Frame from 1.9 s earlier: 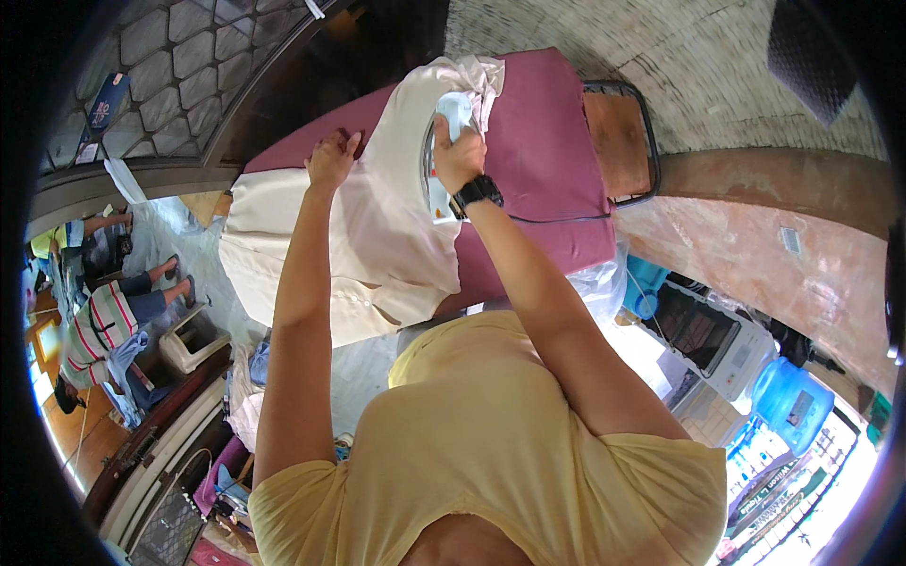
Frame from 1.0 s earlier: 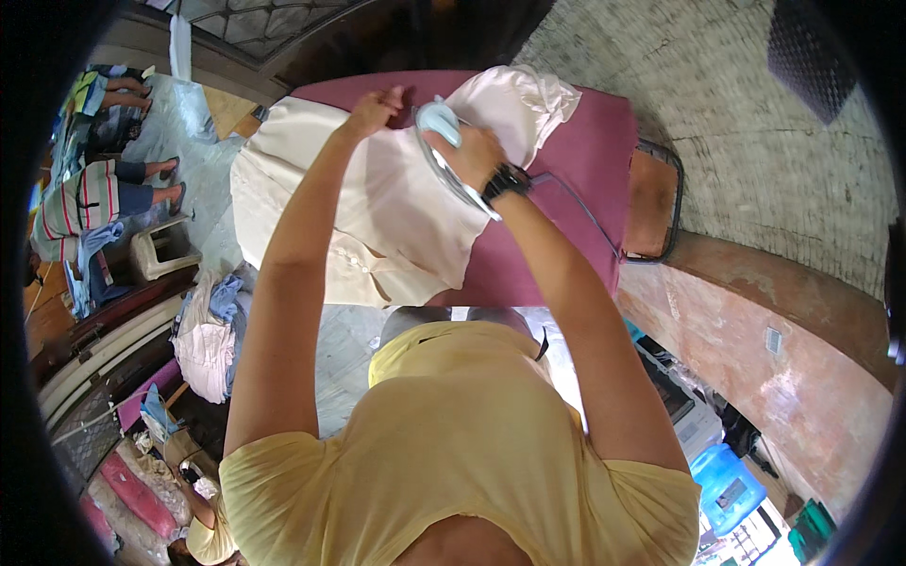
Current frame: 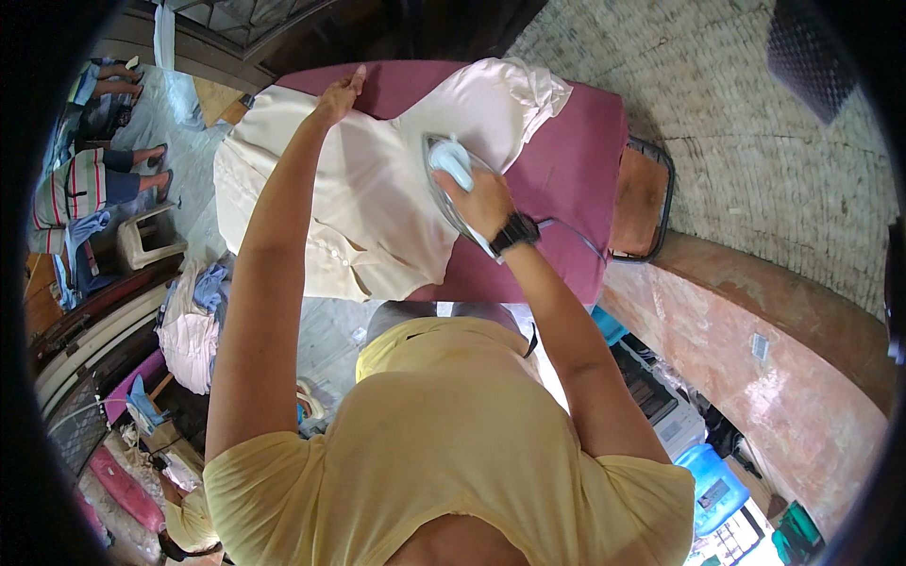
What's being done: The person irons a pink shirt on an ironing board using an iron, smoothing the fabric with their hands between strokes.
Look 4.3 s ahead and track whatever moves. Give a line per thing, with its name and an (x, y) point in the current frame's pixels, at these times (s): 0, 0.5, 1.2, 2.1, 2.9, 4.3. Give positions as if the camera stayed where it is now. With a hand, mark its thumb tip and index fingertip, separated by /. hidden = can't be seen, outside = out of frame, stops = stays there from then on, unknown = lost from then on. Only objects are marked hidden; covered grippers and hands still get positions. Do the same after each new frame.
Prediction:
light blue and white clothes iron: (462, 191) (486, 170) (490, 138) (448, 170) (445, 171) (650, 228)
left hand: (364, 67)/(359, 88) (368, 69)/(358, 80) (370, 69)/(360, 77) (393, 99)/(373, 104) (385, 92)/(379, 97) (366, 115)/(359, 101)
right hand: (443, 171)/(461, 167) (483, 122)/(481, 149) (487, 100)/(491, 126) (434, 159)/(452, 164) (432, 157)/(449, 163) (661, 195)/(663, 212)

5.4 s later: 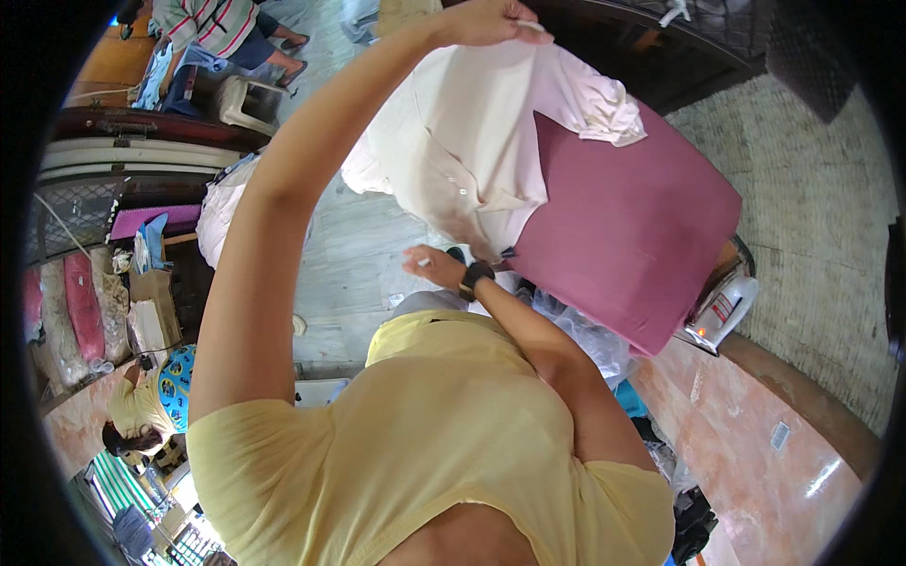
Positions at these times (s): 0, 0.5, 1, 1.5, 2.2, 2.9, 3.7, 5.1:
pale pink shirt: (467, 127) (396, 89) (307, 126) (534, 112) (250, 376) (401, 543) outside outside
right hand: (406, 269)/(406, 257) (405, 144)/(402, 143) (676, 54)/(627, 32) unknown

